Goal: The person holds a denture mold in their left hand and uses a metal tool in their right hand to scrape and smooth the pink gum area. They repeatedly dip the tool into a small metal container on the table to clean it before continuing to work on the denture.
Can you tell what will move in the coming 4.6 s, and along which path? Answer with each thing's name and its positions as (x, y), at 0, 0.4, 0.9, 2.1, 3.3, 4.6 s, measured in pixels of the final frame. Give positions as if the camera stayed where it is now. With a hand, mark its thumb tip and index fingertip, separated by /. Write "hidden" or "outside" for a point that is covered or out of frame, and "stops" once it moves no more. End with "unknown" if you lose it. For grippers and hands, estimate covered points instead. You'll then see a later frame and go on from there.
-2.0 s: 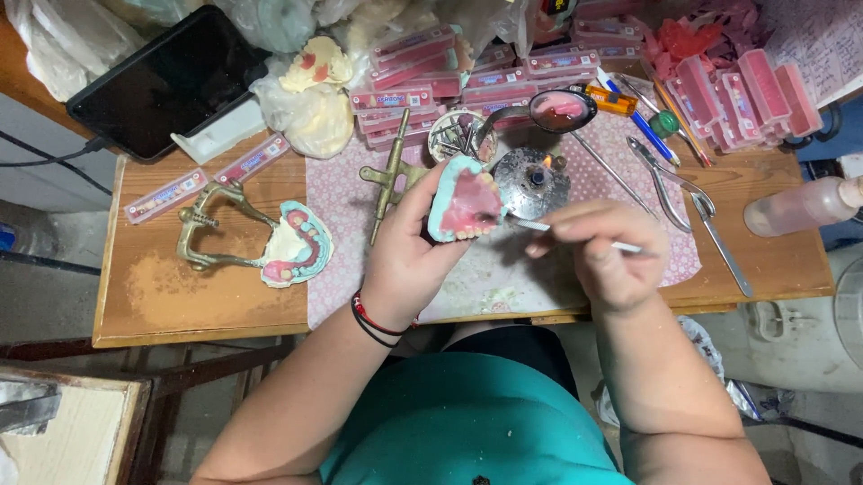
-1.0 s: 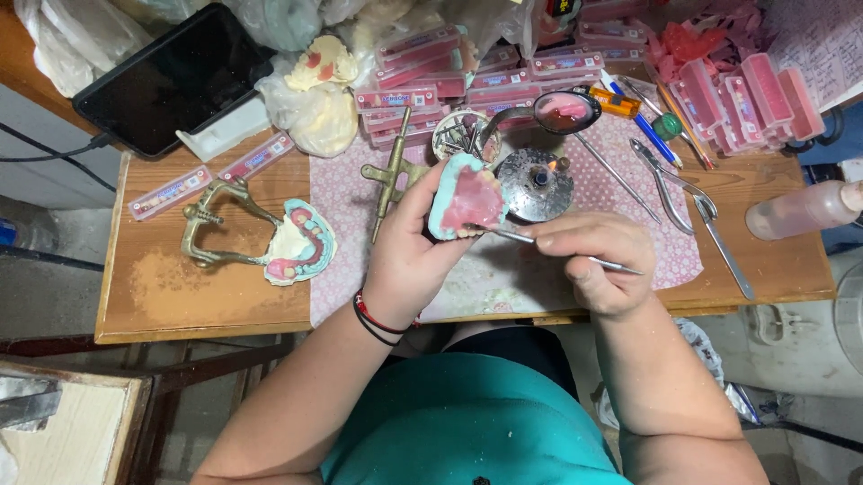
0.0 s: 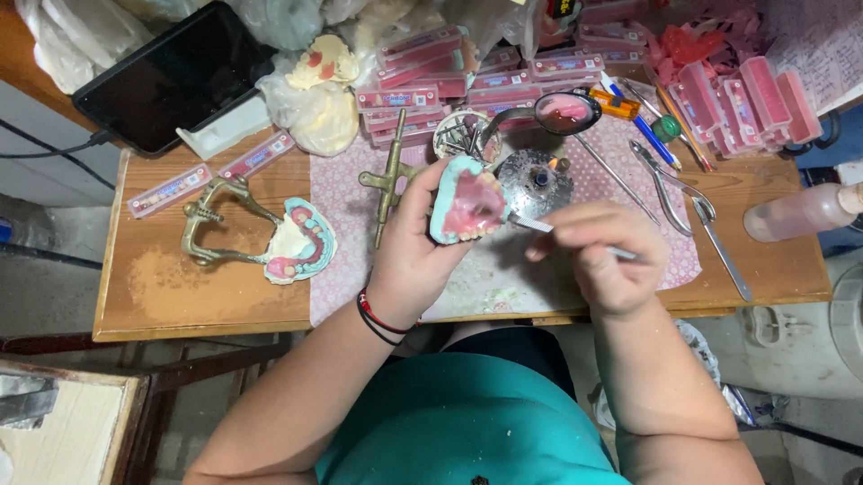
thin metal wax spatula: (569, 237) (558, 245) (557, 242) (634, 175) (554, 243) (550, 251)
left hand: (483, 232)/(454, 159) (484, 231)/(449, 159) (487, 230)/(448, 156) (472, 223)/(439, 147) (478, 229)/(451, 154) (475, 227)/(445, 152)
right hand: (585, 252)/(562, 240) (568, 261)/(544, 248) (575, 258)/(549, 246) (649, 162)/(627, 169) (564, 266)/(531, 245) (563, 279)/(530, 252)

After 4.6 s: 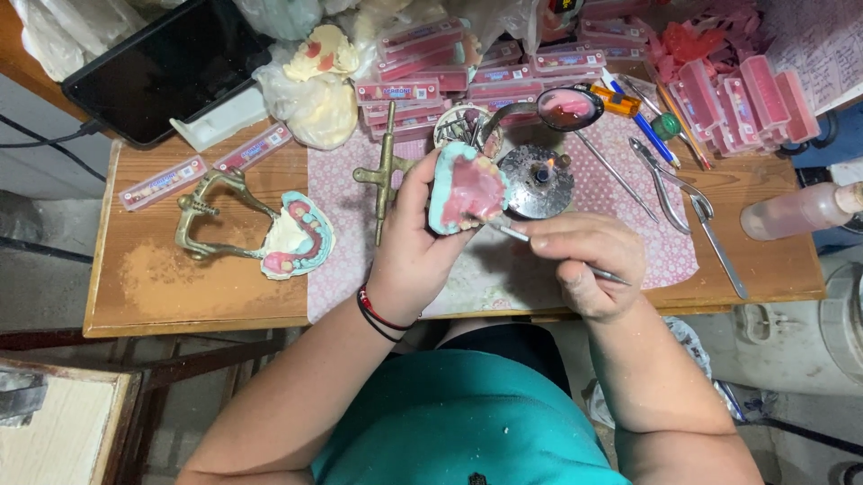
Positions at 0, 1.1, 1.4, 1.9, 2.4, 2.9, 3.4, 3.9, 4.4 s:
thin metal wax spatula: (550, 248) (638, 151) (643, 155) (552, 243) (548, 248) (555, 246) (556, 240) (627, 186) (629, 183)
right hand: (563, 276)/(530, 249) (668, 145)/(637, 141) (675, 149)/(642, 142) (570, 264)/(536, 241) (558, 278)/(525, 246) (573, 273)/(536, 245) (578, 261)/(545, 237) (636, 163)/(612, 174) (632, 164)/(610, 173)

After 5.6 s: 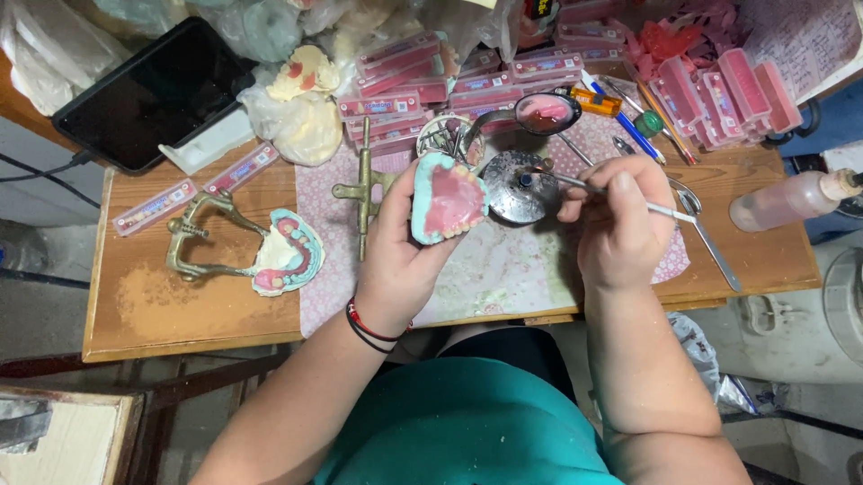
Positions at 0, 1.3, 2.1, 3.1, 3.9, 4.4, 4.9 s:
blue and pink upper denture mold on brass arm: (448, 199) (450, 200) (451, 200) (453, 202) (444, 205) (436, 223) (402, 227)
thin metal wax spatula: (615, 195) (523, 260) (514, 258) (514, 268) (629, 168) (632, 194) (601, 210)
left hand: (462, 229)/(424, 155) (460, 233)/(429, 159) (458, 234)/(430, 157) (457, 234)/(434, 159) (465, 236)/(431, 165) (475, 247)/(429, 189) (417, 280)/(431, 207)
right hand: (620, 174)/(595, 180) (528, 280)/(506, 256) (520, 277)/(501, 251) (507, 287)/(490, 257) (622, 159)/(611, 153) (611, 255)/(614, 172) (600, 212)/(592, 201)

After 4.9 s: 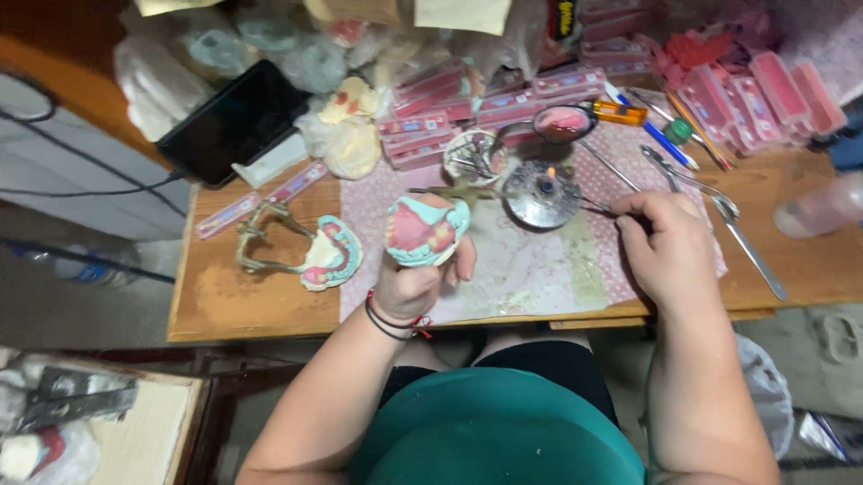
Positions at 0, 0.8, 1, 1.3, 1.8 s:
blue and pink upper denture mold on brass arm: (425, 229) (422, 244) (293, 309) (174, 322) (227, 299)
thin metal wax spatula: (623, 217) (626, 218) (613, 222) (569, 237) (569, 237)
left hand: (437, 275)/(452, 212) (461, 302)/(441, 221) (354, 344)/(300, 285) (221, 338)/(163, 307) (250, 325)/(224, 297)
right hand: (625, 220)/(617, 209) (637, 208)/(642, 195) (646, 217)/(649, 209) (414, 284)/(410, 255) (324, 299)/(302, 196)

